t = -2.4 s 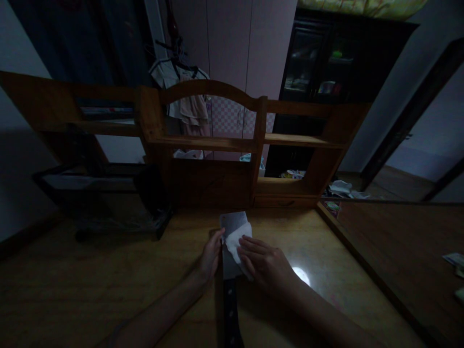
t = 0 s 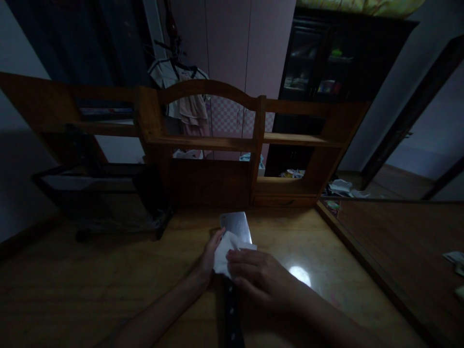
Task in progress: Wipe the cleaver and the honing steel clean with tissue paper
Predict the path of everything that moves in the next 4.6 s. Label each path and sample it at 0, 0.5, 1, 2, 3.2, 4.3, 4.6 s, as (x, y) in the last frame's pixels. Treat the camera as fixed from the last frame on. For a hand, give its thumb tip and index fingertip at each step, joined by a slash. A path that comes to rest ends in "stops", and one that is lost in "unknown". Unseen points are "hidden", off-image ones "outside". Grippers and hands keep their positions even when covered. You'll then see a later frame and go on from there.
white tissue paper: (230, 254) (241, 260) (258, 254) (235, 240) (244, 239) (253, 245) (247, 247)
right hand: (241, 284)/(228, 273) (253, 269)/(245, 277) (261, 248)/(262, 260) (245, 264)/(234, 244) (248, 256)/(240, 244) (251, 253)/(253, 258) (247, 263)/(249, 266)

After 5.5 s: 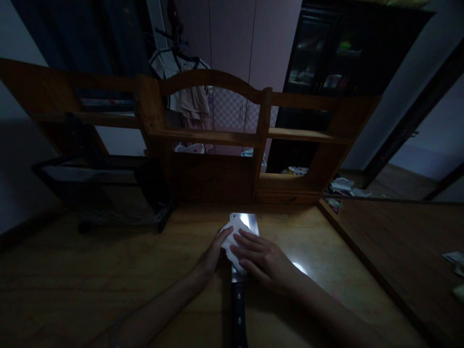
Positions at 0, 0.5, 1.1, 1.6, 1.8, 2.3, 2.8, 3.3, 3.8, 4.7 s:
steel cleaver with black handle: (239, 273) (238, 269) (238, 271) (245, 277) stops
white tissue paper: (235, 242) (248, 238) (238, 241) (247, 226) (251, 226) (251, 224) (236, 227) (252, 223) (258, 230) (256, 225)
left hand: (232, 229)/(240, 231) (229, 228)/(239, 233) (233, 230)/(241, 232) (244, 241)/(250, 243) (248, 242)/(253, 242) (251, 250)/(254, 244) (253, 267)/(256, 243) (255, 264)/(256, 237) stops
right hand: (245, 266)/(233, 248) (255, 247)/(245, 242) (246, 264)/(236, 244) (250, 252)/(245, 227) (251, 248)/(248, 225) (249, 249)/(249, 222) (243, 262)/(237, 230) (250, 247)/(250, 222) (248, 252)/(251, 233) (253, 243)/(252, 226)

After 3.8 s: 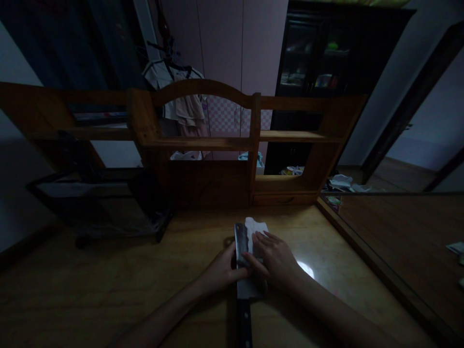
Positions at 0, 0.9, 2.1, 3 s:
white tissue paper: (255, 234) (254, 229) (243, 227) (239, 233)
left hand: (253, 269)/(254, 245) (253, 269)/(252, 243) (252, 269)/(254, 243) (242, 248)/(247, 249)
right hand: (246, 257)/(249, 238) (250, 247)/(250, 230) (246, 261)/(243, 228) (249, 261)/(239, 239)

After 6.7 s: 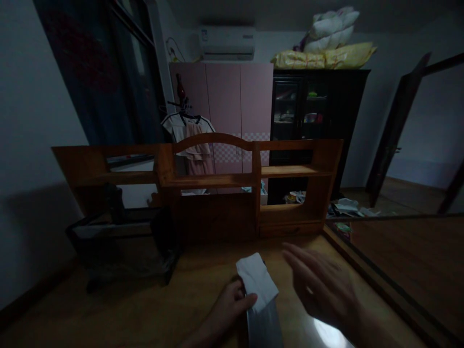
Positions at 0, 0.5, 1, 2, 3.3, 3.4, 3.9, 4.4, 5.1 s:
steel cleaver with black handle: (262, 327) (259, 324) (259, 324) (259, 329) (252, 330) (250, 323) (247, 313) (244, 316) (244, 321)
white tissue paper: (257, 281) (252, 275) (256, 271) (250, 270) (246, 291) (249, 293) (255, 280) (249, 291) (240, 305)
left hand: (256, 295)/(257, 291) (258, 295)/(257, 289) (260, 301)/(260, 288) (257, 310)/(262, 285) (240, 274)/(251, 278) (237, 269)/(250, 275) (234, 266)/(247, 269) (234, 266)/(244, 270) (234, 268)/(243, 272)
right hand: (288, 274)/(273, 259) (264, 289)/(249, 268) (262, 282)/(252, 258) (254, 286)/(247, 260) (255, 309)/(242, 280) (256, 308)/(242, 281) (257, 297)/(251, 267) (255, 306)/(243, 279) (250, 332)/(235, 294)

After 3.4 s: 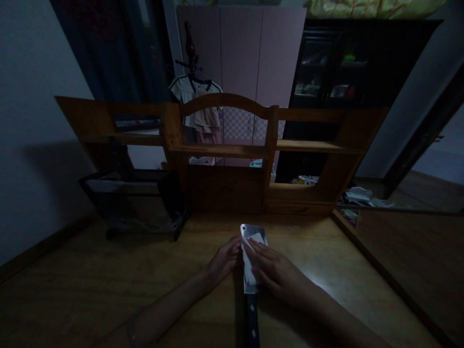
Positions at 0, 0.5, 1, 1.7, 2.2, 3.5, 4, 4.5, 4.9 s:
white tissue paper: (253, 258) (260, 248) (253, 256) (243, 267) (249, 256) (241, 270) (248, 274) (266, 263) (244, 260)
right hand: (258, 271)/(247, 247) (260, 262)/(256, 236) (257, 269)/(247, 245) (252, 290)/(239, 257) (251, 280)/(245, 245) (249, 296)/(235, 263) (255, 282)/(237, 267) (265, 259)/(254, 249) (252, 287)/(240, 255)

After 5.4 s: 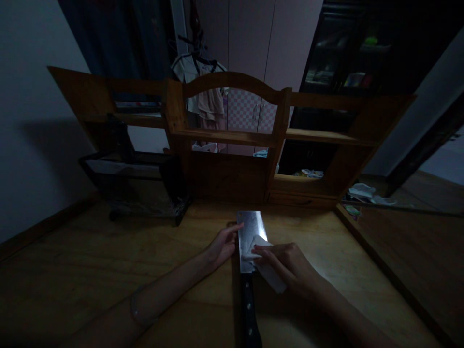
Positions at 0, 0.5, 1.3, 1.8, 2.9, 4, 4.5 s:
white tissue paper: (266, 263) (250, 250) (267, 264) (263, 250) (256, 241) (254, 243) (252, 246)
right hand: (265, 256)/(251, 257) (257, 269)/(244, 243) (270, 250)/(255, 263) (268, 245)/(254, 237) (260, 252)/(251, 231) (254, 262)/(251, 229) (255, 267)/(248, 237)

